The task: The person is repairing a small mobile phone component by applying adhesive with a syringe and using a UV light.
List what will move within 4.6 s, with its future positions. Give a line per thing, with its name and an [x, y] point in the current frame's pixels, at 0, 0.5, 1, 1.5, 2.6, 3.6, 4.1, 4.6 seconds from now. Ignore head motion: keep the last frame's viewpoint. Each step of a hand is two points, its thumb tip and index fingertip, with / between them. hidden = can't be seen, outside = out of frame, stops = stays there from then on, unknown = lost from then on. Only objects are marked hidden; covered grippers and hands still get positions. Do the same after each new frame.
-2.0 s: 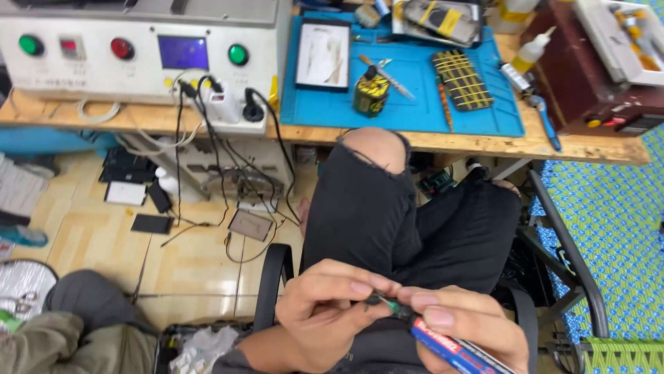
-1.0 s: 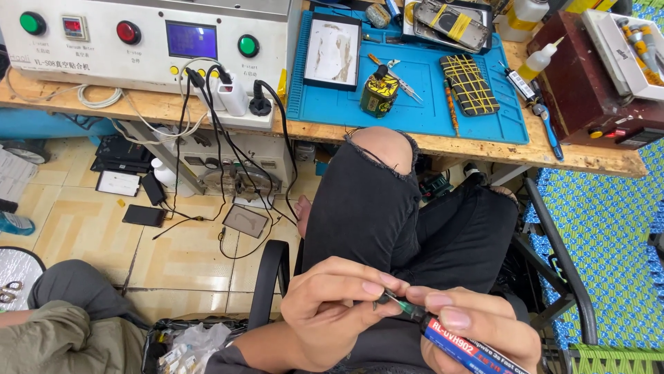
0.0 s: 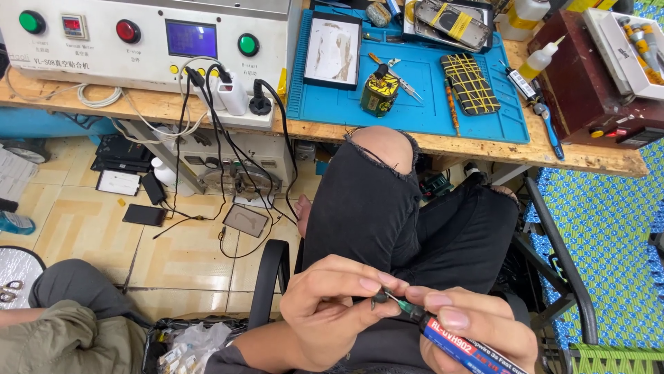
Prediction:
right hand: [435, 343]/[449, 319] [438, 343]/[452, 321] [438, 345]/[452, 321] [434, 345]/[451, 321] [432, 335]/[446, 316] [443, 339]/[450, 316] [430, 335]/[445, 316] [423, 331]/[446, 314]

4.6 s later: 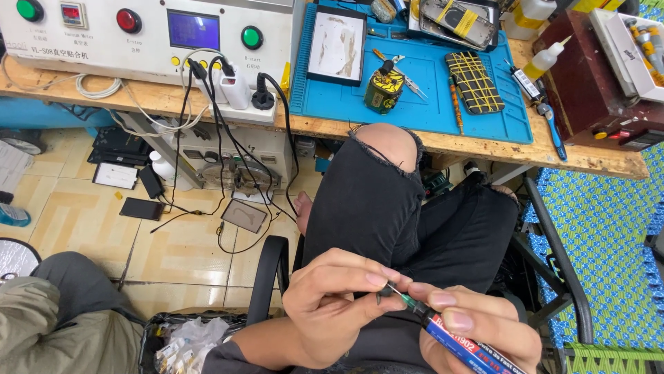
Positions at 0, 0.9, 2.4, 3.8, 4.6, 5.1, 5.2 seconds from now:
right hand: [429, 331]/[453, 314] [452, 355]/[460, 324] [419, 333]/[452, 317] [425, 332]/[452, 320] [426, 335]/[449, 317] [431, 335]/[454, 320] [432, 335]/[455, 320]

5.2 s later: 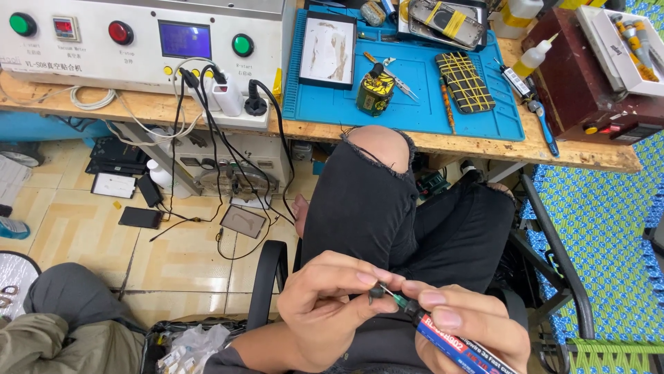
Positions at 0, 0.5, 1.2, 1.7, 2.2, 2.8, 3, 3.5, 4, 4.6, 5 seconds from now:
right hand: [424, 334]/[445, 318] [430, 337]/[445, 315] [435, 333]/[443, 312] [436, 339]/[443, 307] [430, 333]/[446, 311] [454, 351]/[448, 309] [444, 340]/[442, 313] [455, 344]/[447, 306] [445, 331]/[442, 306] [448, 338]/[444, 305] [452, 335]/[451, 305]

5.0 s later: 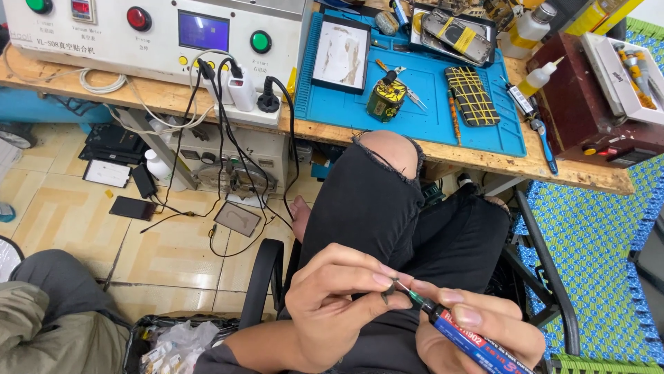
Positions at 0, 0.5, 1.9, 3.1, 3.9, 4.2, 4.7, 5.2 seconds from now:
blue-labelled adhesive syringe: [472, 343] [469, 342] [475, 339] [501, 278] [486, 294] [488, 295] [488, 293] [486, 287]
small black phone component: [388, 291] [386, 289] [386, 287] [399, 310] stops
left hand: [405, 298]/[382, 284] [404, 296]/[383, 282] [404, 294]/[379, 278] [393, 304]/[404, 288] [397, 299]/[408, 286] [399, 300]/[409, 288] [393, 297]/[408, 290] [398, 301]/[407, 289]
right hand: [467, 338]/[466, 309] [460, 334]/[462, 309] [474, 342]/[466, 306] [559, 258]/[585, 231] [551, 296]/[591, 263] [529, 301]/[590, 259] [560, 292]/[590, 259] [485, 302]/[583, 258]

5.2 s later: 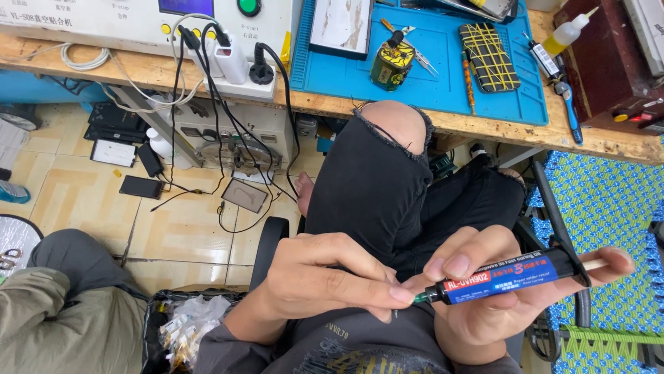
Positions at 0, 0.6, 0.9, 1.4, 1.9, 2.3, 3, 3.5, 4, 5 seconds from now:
blue-labelled adhesive syringe: [492, 280] [496, 284] [495, 289] [497, 288] [497, 286] [500, 283] [502, 285] [495, 287] [498, 287] [504, 290]
small black phone component: [394, 312] [396, 309] [396, 307] [395, 307] [395, 308] [400, 306] [405, 305] [404, 306] [406, 306] [407, 300]
left hand: [391, 301]/[400, 290] [396, 301]/[404, 284] [392, 301]/[403, 281] [394, 296]/[401, 279] [395, 298]/[402, 285] [399, 302]/[401, 286] [404, 305]/[402, 289] [399, 304]/[398, 290] [400, 302]/[397, 287] [403, 298]/[404, 282]
right hand: [490, 297]/[608, 251] [556, 292]/[621, 265] [545, 287]/[630, 272] [506, 305]/[627, 272] [585, 297]/[633, 268] [484, 307]/[620, 267] [497, 302]/[615, 265] [551, 296]/[617, 262] [543, 294]/[622, 264] [567, 306]/[634, 281]

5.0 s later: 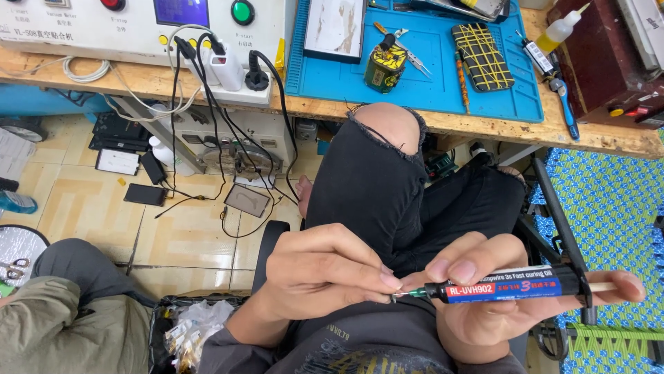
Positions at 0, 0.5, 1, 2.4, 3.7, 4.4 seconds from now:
right hand: [556, 302]/[622, 275] [495, 295]/[611, 264] [547, 281]/[612, 265] [565, 292]/[621, 267] [486, 293]/[604, 261] [601, 287]/[603, 261]

